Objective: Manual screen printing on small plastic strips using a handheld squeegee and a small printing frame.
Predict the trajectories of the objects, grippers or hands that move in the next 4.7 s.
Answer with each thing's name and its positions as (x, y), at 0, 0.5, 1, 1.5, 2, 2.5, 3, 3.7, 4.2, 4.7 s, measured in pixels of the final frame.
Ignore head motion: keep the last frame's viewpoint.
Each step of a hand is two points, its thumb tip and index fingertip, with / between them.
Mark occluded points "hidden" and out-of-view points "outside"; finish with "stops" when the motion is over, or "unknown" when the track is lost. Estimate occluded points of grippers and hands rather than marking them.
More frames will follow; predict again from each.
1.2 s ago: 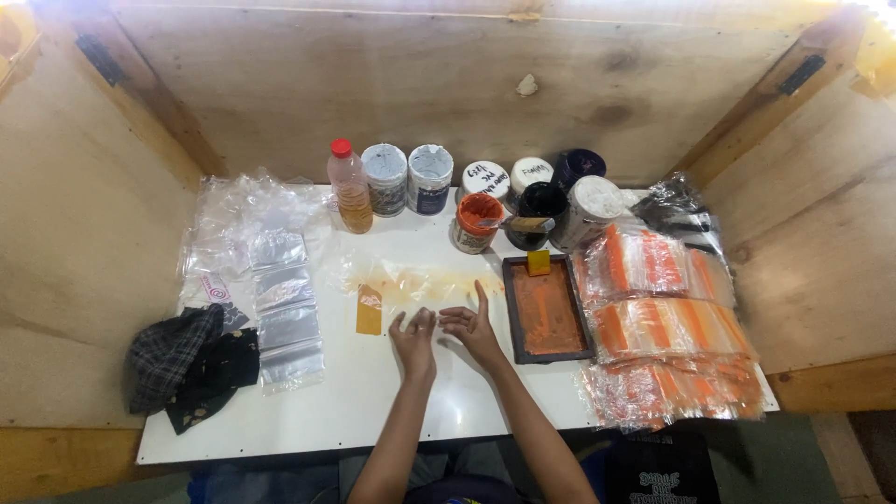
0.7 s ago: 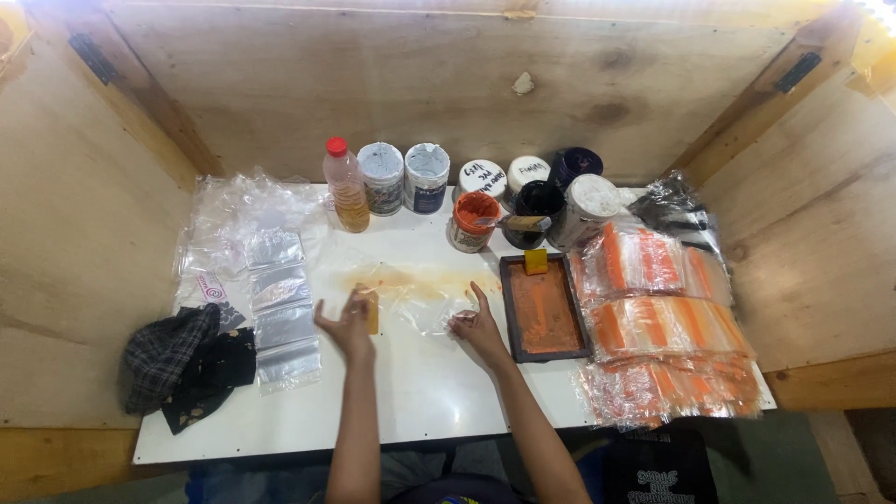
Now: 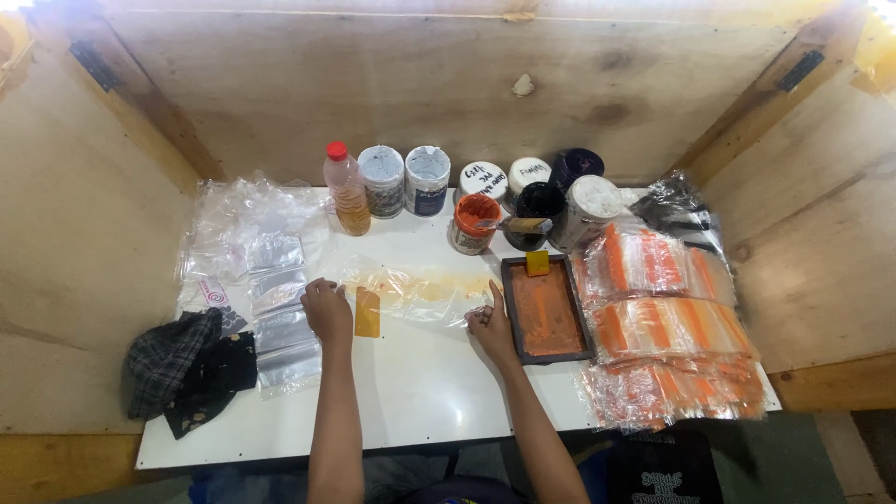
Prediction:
orange-inked printing frame with yellow squeegee: (546, 308) (546, 308) (546, 308) (546, 308) (546, 308) (543, 308) (542, 311) (492, 312) (485, 320) (485, 320)
left hand: (340, 290)/(333, 288) (344, 319)/(330, 311) (349, 334)/(334, 321) (348, 337)/(335, 322) (399, 330)/(388, 310) (519, 332)/(508, 316) (517, 335)/(506, 320) (465, 339)/(460, 328) (457, 342)/(450, 333) (455, 342)/(448, 334)
right hand: (468, 318)/(494, 281) (485, 312)/(501, 279) (497, 310)/(504, 275) (495, 313)/(500, 284) (578, 309)/(583, 300) (575, 314)/(580, 292) (569, 315)/(580, 292) (533, 316)/(538, 293) (525, 323)/(528, 301) (524, 325)/(525, 304)

